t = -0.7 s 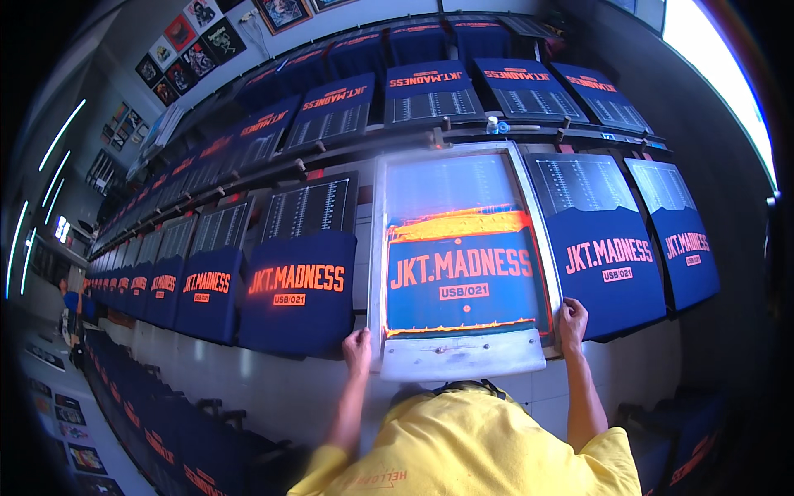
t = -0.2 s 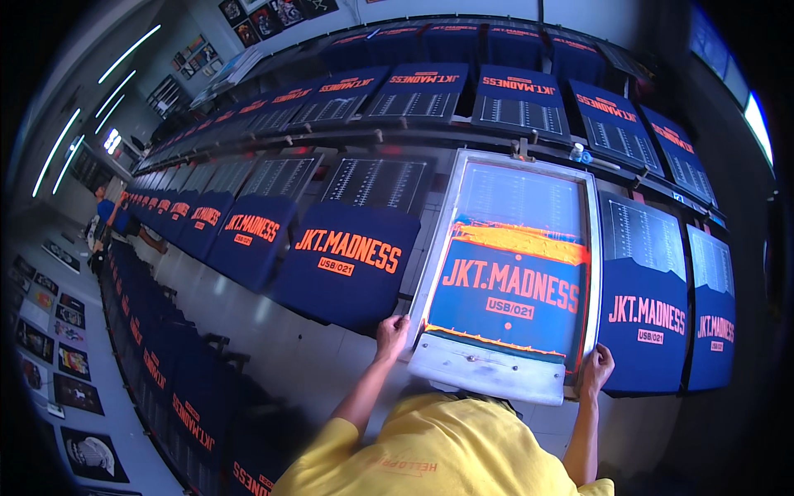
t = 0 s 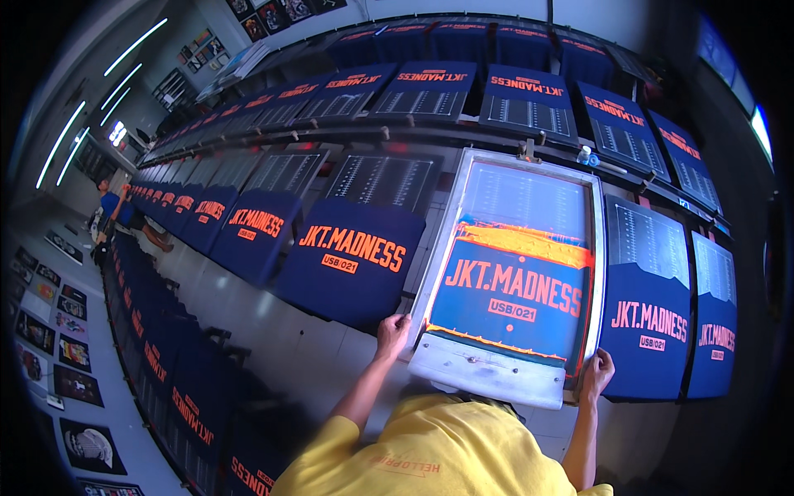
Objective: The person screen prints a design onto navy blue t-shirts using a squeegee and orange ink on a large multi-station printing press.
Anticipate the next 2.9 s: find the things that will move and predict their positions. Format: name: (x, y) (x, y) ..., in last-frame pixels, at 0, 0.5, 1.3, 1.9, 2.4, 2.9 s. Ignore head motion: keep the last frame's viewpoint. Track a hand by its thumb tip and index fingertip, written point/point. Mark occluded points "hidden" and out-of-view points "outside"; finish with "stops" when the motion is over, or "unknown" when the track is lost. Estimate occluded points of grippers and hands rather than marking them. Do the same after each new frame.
metal-handled squeegee: (488, 373) (488, 373) (491, 364) (506, 345) (529, 256) (524, 252)
left hand: (409, 314)/(406, 322) (411, 315)/(407, 320) (441, 395)/(442, 402) (477, 380)/(484, 386) (477, 381)/(471, 401) (476, 385)/(471, 401)
right hand: (597, 355)/(596, 349) (594, 358)/(593, 350) (514, 400)/(513, 375) (521, 364)/(524, 350) (537, 267)/(541, 256) (531, 261)/(534, 253)

